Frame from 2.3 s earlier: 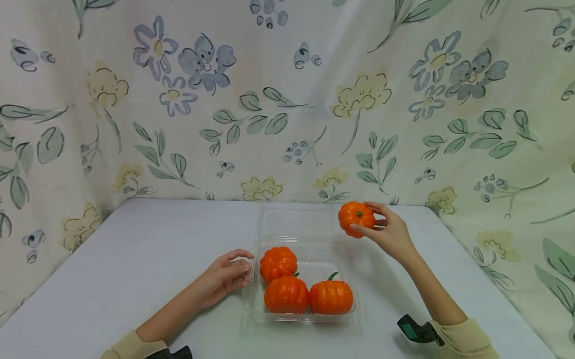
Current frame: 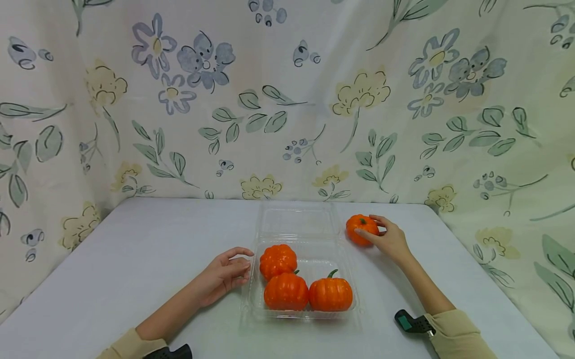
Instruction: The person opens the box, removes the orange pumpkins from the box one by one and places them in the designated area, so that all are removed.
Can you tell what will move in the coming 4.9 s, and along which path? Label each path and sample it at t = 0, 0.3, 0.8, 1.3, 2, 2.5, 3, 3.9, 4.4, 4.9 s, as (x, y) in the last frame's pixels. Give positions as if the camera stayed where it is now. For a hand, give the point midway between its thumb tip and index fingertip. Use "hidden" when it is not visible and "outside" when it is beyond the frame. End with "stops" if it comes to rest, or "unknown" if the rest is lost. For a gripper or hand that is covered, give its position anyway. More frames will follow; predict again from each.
right hand: (365, 224) (366, 224) (367, 221) (369, 222) (364, 224) (357, 229) (351, 239) (337, 262) (329, 279) (327, 284)

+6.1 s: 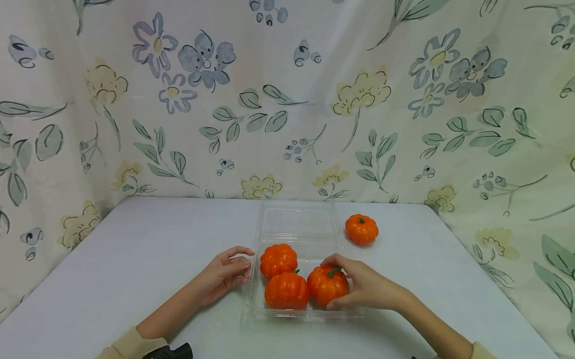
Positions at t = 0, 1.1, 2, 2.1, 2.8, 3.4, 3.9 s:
orange toy pumpkin: (328, 286) (328, 286) (334, 275) (334, 274) (339, 267) (342, 263) (346, 260)
right hand: (324, 289) (322, 286) (327, 276) (328, 275) (333, 269) (338, 263) (342, 260)

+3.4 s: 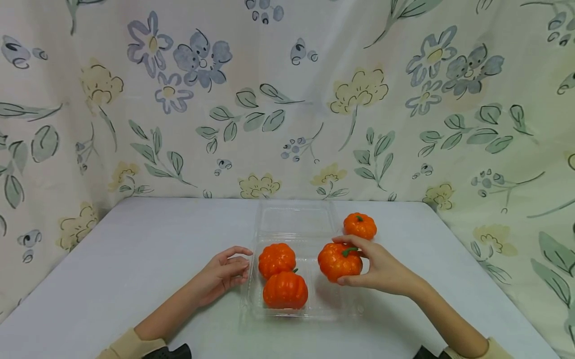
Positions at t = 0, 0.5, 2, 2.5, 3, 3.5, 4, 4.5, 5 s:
orange toy pumpkin: (341, 262) (344, 258) (353, 249) (357, 246) (362, 244) (369, 239) (377, 236) (383, 231) (390, 228)
right hand: (336, 262) (340, 259) (350, 249) (356, 243) (360, 238) (369, 234) (375, 230) (383, 224) (390, 222)

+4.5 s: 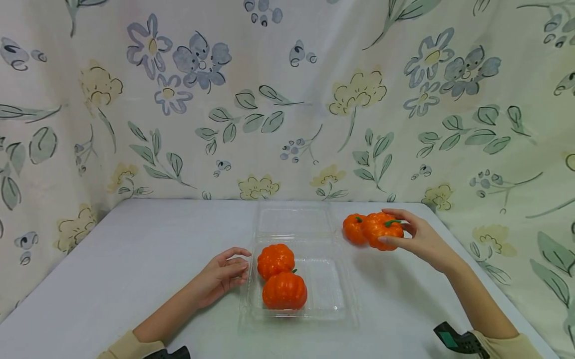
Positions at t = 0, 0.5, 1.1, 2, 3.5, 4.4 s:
orange toy pumpkin: (383, 231) (389, 229) (396, 226) (406, 225) (400, 234) (399, 234)
right hand: (383, 225) (390, 222) (398, 219) (408, 219) (404, 228) (404, 228)

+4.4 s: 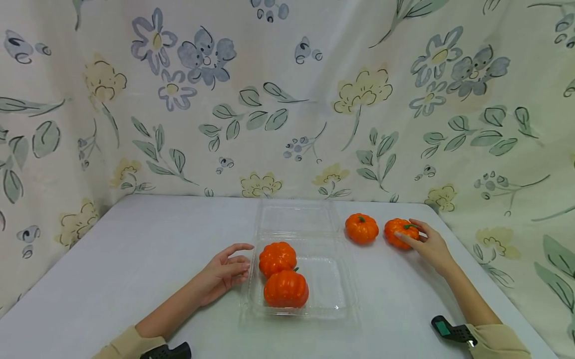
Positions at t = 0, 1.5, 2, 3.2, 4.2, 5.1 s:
right hand: (407, 228) (412, 211) (400, 209) (361, 225) (337, 239) (308, 242)

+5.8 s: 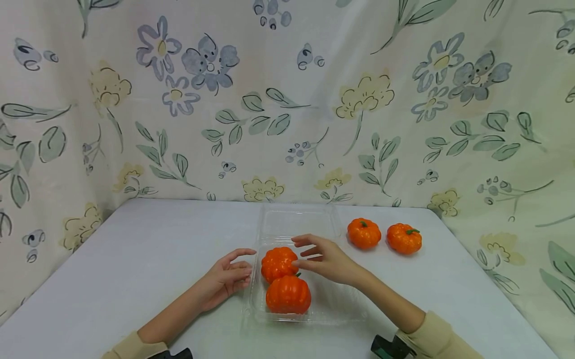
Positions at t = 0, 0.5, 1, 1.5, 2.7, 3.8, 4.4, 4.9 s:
orange toy pumpkin: (279, 265) (279, 265) (279, 266) (280, 263) (290, 254) (310, 254) (320, 258) (325, 258)
orange toy pumpkin: (288, 295) (288, 295) (288, 295) (288, 295) (288, 295) (288, 295) (290, 288) (294, 281)
right hand: (293, 254) (285, 259) (282, 259) (283, 258) (296, 248) (314, 248) (326, 247) (332, 245)

